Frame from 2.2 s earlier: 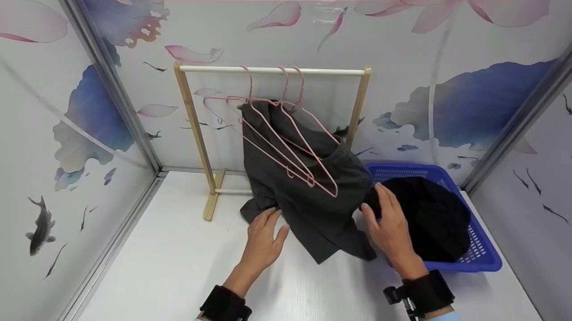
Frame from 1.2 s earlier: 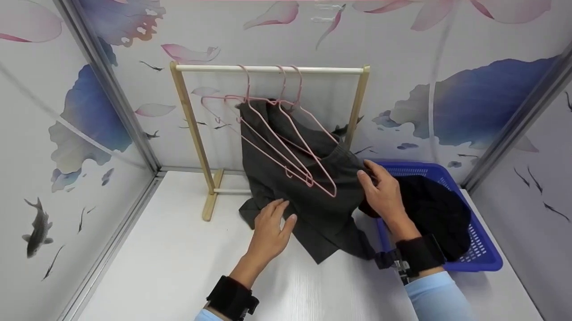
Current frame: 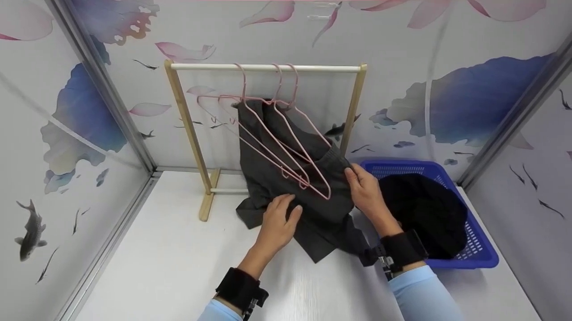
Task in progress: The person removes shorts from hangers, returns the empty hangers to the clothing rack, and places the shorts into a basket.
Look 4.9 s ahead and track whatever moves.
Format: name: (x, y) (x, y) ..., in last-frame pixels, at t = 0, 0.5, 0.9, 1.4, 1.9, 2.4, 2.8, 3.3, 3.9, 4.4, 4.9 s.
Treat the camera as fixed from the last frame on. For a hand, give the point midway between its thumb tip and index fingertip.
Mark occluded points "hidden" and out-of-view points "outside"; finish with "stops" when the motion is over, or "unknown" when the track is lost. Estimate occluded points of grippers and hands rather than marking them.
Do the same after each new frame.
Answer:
dark gray shorts: (299, 185) (301, 185) (304, 185) (305, 184) (307, 184) (308, 186) (309, 190) (311, 195) (311, 202) (310, 208) (306, 212)
pink wire hanger: (295, 133) (296, 132) (298, 131) (301, 127) (307, 126) (310, 131) (312, 137) (315, 146) (313, 160) (312, 169) (310, 179)
right hand: (348, 170) (353, 167) (358, 166) (363, 165) (368, 167) (372, 176) (373, 181) (373, 188) (368, 197) (365, 203) (361, 211)

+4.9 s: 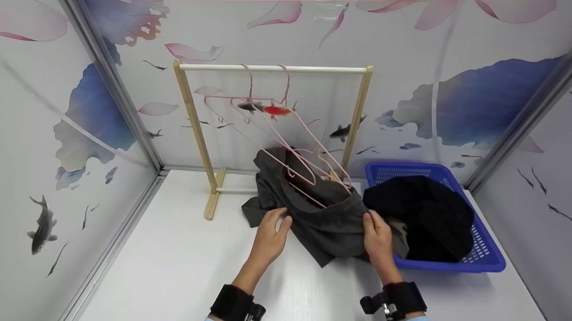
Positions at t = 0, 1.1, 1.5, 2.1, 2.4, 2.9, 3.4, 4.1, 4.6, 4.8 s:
dark gray shorts: (311, 212) (308, 223) (308, 225) (304, 231) (300, 233) (296, 239) stops
pink wire hanger: (315, 179) (309, 205) (309, 208) (299, 214) (294, 218) (287, 225) (283, 230) (293, 232) (301, 232) (302, 233)
left hand: (292, 213) (281, 217) (278, 215) (273, 209) (270, 206) (264, 210) (256, 214) (267, 212) (278, 209) (280, 209)
right hand: (366, 212) (360, 233) (361, 235) (360, 236) (362, 239) (359, 242) (353, 239) (348, 246) (354, 253) (356, 256)

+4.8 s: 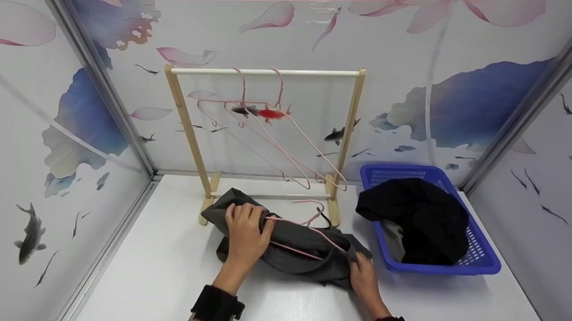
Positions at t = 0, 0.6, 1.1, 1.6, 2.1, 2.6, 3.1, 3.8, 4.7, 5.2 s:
left hand: (275, 214) (272, 215) (260, 214) (249, 211) (246, 210) (240, 208) (233, 206) (222, 206) (211, 207) (213, 209)

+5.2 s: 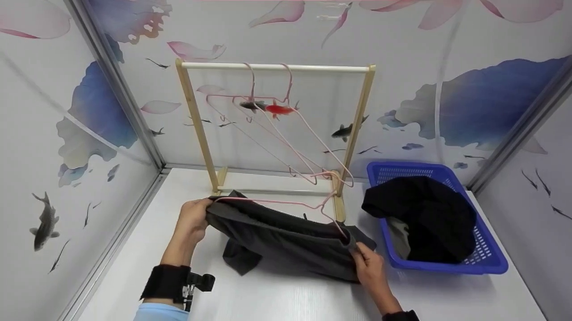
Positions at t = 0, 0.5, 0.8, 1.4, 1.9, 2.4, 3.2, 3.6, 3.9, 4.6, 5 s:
left hand: (220, 202) (219, 204) (223, 206) (226, 213) (234, 211) (245, 208) (236, 215) (237, 216) (238, 214) (242, 217) (242, 218)

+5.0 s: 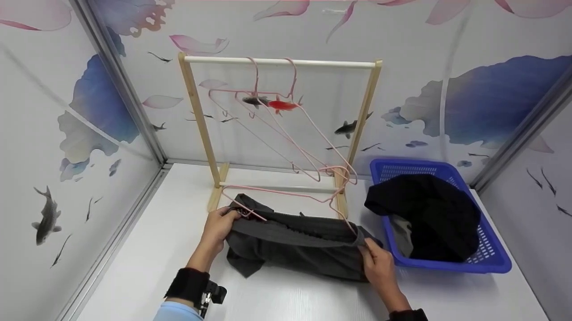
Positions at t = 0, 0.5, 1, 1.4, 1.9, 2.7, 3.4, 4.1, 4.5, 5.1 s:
pink wire hanger: (309, 216) (310, 216) (310, 212) (311, 211) (311, 210) (310, 209) (304, 213) (296, 220) stops
left hand: (245, 214) (248, 218) (250, 214) (250, 212) (250, 209) (261, 200) (277, 195) (299, 201) stops
right hand: (362, 246) (364, 244) (362, 241) (363, 238) (363, 237) (361, 235) (357, 236) (353, 238) (353, 237) (357, 235)

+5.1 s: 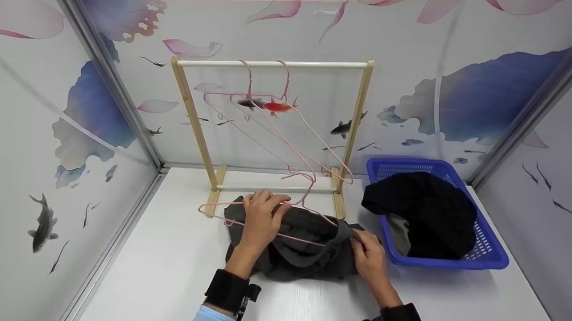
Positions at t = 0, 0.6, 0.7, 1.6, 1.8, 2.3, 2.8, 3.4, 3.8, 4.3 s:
pink wire hanger: (289, 221) (283, 219) (282, 219) (275, 218) (274, 218) (271, 215) (270, 212) (270, 211) (272, 213) (281, 217)
left hand: (296, 203) (289, 201) (287, 200) (277, 200) (275, 199) (272, 198) (270, 196) (272, 196) (273, 197) (281, 201)
right hand: (355, 234) (358, 234) (359, 234) (365, 232) (366, 233) (369, 234) (371, 239) (371, 242) (372, 241) (371, 232)

